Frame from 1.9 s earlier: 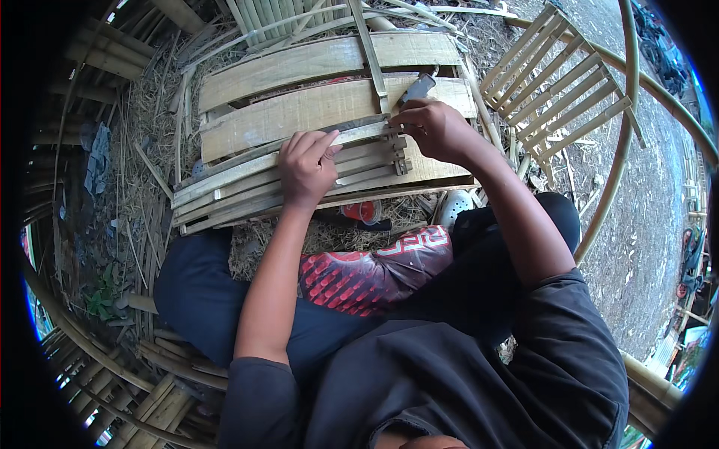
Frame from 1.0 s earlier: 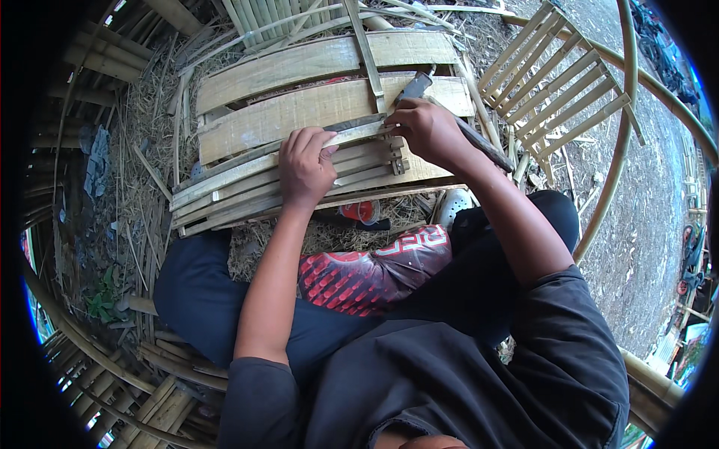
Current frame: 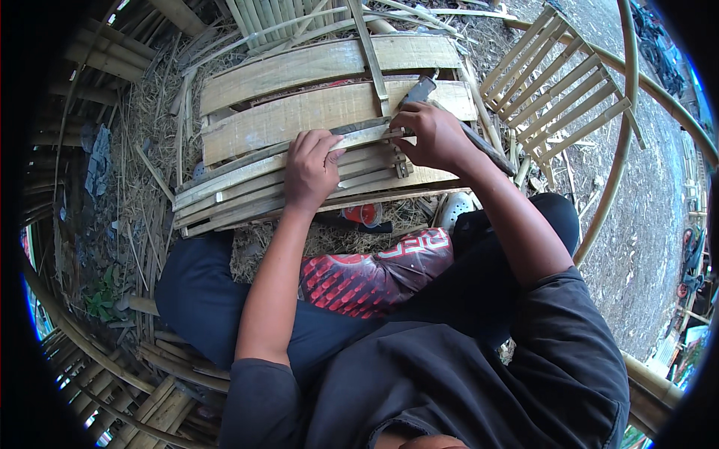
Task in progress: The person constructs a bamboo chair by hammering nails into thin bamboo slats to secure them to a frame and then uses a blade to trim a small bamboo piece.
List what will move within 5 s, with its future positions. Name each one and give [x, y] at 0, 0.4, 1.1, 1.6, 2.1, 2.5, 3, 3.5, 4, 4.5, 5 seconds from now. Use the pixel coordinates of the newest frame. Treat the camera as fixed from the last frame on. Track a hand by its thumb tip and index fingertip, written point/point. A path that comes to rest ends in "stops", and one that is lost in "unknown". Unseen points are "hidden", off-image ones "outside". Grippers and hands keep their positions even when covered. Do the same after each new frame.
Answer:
hammer with wooden handle: [452, 118] [452, 118] [452, 118] [452, 118] [452, 118] [433, 119] [439, 107] [455, 109] [451, 110] [441, 105] [433, 112]
left hand: [338, 149]/[338, 139] [337, 150]/[338, 139] [332, 149]/[335, 139] [338, 151]/[338, 138] [351, 141]/[353, 128] [344, 138]/[343, 128] [364, 136]/[362, 125] [376, 140]/[376, 125] [365, 141]/[362, 135] [358, 141]/[351, 138] [359, 142]/[349, 136]
right hand: [399, 140]/[397, 128] [398, 140]/[395, 127] [407, 136]/[392, 130] [399, 135]/[390, 131] [398, 139]/[394, 134] [438, 130]/[442, 124] [451, 126]/[456, 121] [469, 132]/[476, 131] [476, 135]/[476, 135] [455, 118]/[462, 138] [445, 124]/[456, 151]

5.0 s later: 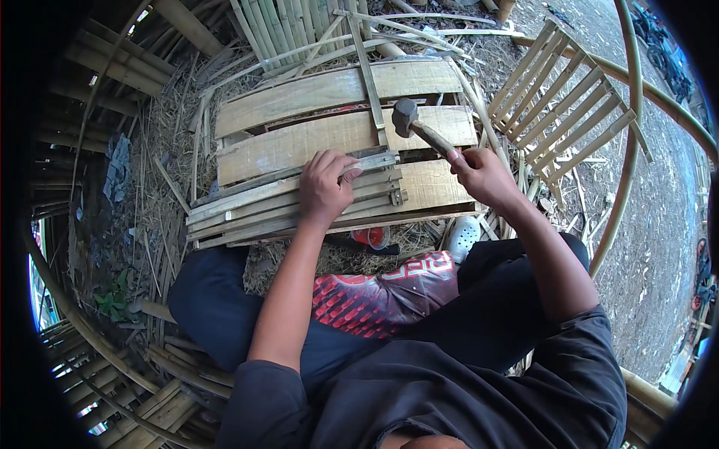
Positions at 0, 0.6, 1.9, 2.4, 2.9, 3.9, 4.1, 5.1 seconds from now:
hammer with wooden handle: [433, 138] [415, 159] [412, 150] [416, 134] [405, 143] [415, 139] [411, 148] [421, 144]
left hand: [361, 168]/[352, 163] [355, 169]/[351, 165] [356, 172]/[351, 166] [355, 171]/[350, 167] [357, 170]/[351, 166] [358, 169]/[350, 166] [359, 169]/[351, 168] [343, 164]/[335, 126]
right hand: [443, 150]/[456, 176] [426, 172]/[460, 197] [416, 165]/[452, 193] [430, 148]/[460, 181] [419, 158]/[449, 189] [428, 157]/[456, 190] [426, 161]/[456, 192] [438, 152]/[462, 189]

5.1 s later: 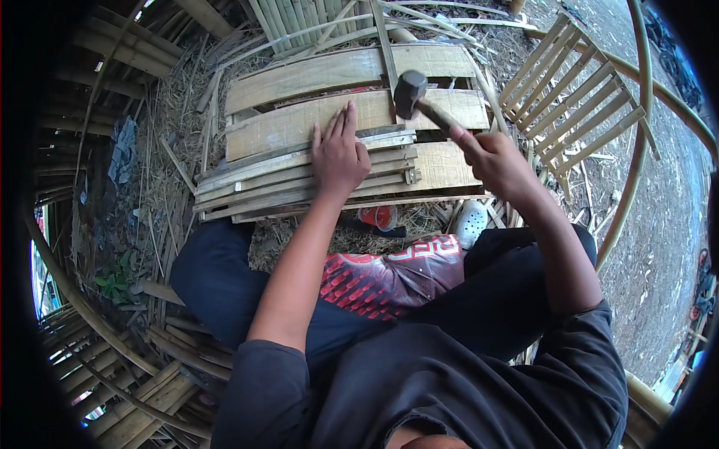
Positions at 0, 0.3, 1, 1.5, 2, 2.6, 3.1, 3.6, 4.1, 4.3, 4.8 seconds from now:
hammer with wooden handle: [438, 117] [430, 135] [465, 97] [448, 112] [434, 96] stops
left hand: [355, 140]/[349, 102] [356, 134]/[349, 98] [379, 145]/[378, 133] [379, 145]/[373, 138] [381, 148]/[377, 137] [379, 152]/[377, 142] [378, 150]/[376, 140] [381, 148]/[378, 138] [382, 145]/[381, 123] stops
right hand: [452, 129]/[475, 168] [438, 145]/[467, 179] [474, 107]/[489, 128] [458, 131]/[470, 135] [424, 142]/[427, 121] [412, 148]/[414, 139] [406, 132]/[415, 131] [406, 131]/[414, 133] [404, 129]/[403, 122] stops

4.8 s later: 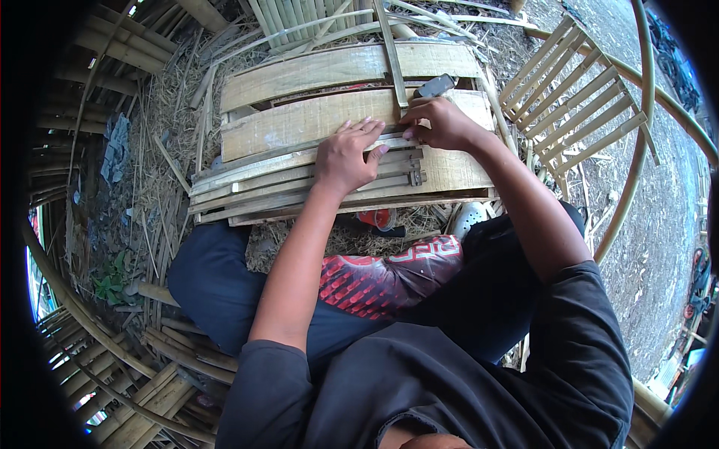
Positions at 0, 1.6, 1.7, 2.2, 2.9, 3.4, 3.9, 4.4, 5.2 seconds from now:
thin dark bamboo slat: [299, 146] [300, 147] [300, 147] [297, 148] [301, 147] [304, 145] [303, 147] [295, 126] [297, 131]
left hand: [385, 146]/[382, 124] [383, 147]/[383, 125] [383, 147]/[383, 124] [383, 147]/[383, 125] [388, 133]/[382, 124] [404, 130]/[396, 126] [398, 130]/[394, 127] [389, 107]/[388, 94] [398, 110]/[394, 100]
right hand: [410, 132]/[404, 121] [404, 133]/[396, 112] [404, 134]/[396, 114] [403, 137]/[396, 120] [400, 156]/[420, 137] [398, 150]/[405, 132] [398, 151]/[409, 134] [391, 126]/[400, 112] [403, 117]/[406, 120]

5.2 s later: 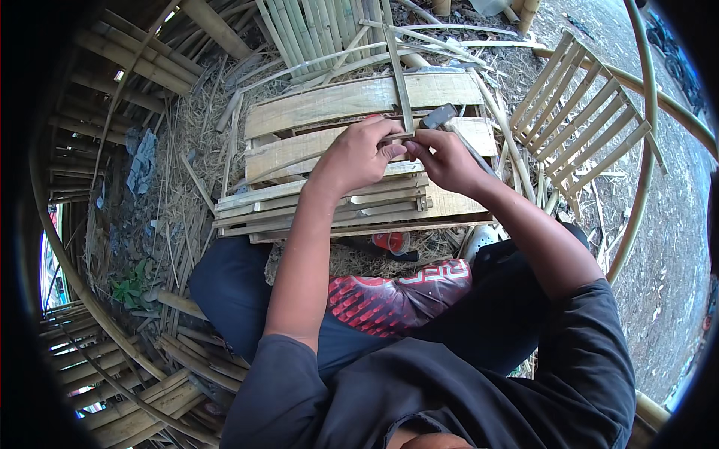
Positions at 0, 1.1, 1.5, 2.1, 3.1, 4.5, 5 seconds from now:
thin dark bamboo slat: [311, 161] [310, 159] [309, 159] [309, 157] [309, 152] [327, 155] [324, 169]
slatted bamboo frame: [319, 201] [319, 201] [319, 201] [319, 201] [319, 201] [318, 200] [332, 212]
left hand: [400, 141]/[397, 131] [393, 129]/[375, 144] [387, 130]/[381, 140] [393, 132]/[387, 124] [401, 121]/[397, 114] [301, 210]/[282, 157] [341, 239]/[333, 186]
right hand: [406, 147]/[410, 149] [398, 134]/[408, 141] [397, 132]/[398, 139] [402, 135]/[404, 134] [412, 132]/[416, 130] [408, 139]/[408, 132] [408, 158]/[406, 147]

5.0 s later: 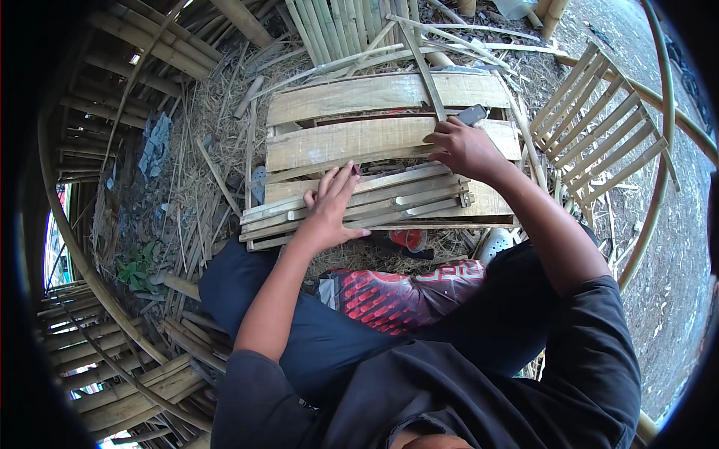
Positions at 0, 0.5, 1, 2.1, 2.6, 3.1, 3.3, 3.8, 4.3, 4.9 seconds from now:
hammer with wooden handle: [473, 117] [473, 117] [473, 117] [494, 126] [494, 133] [495, 133] [498, 134] stops
thin dark bamboo slat: [351, 161] [348, 157] [342, 166] [362, 164] [371, 156] [375, 159] [379, 157] [381, 157] stops
slatted bamboo frame: [355, 204] [352, 201] [352, 202] [366, 194] [373, 191] [375, 193] [380, 193] stops
left hand: [362, 232]/[357, 178] [310, 172]/[317, 158] [237, 184]/[234, 192] [251, 178]/[256, 188] [255, 165]/[259, 175] [263, 169]/[258, 173] [266, 162]/[259, 160] [287, 170]/[284, 166] [309, 173]/[302, 158] [315, 173]/[317, 162]
right hand: [435, 156]/[434, 144] [435, 145]/[430, 136] [436, 150]/[432, 143] [471, 121]/[487, 144] [470, 132]/[487, 147] [477, 136]/[494, 149] [478, 142]/[496, 150] [483, 151]/[497, 149] stops

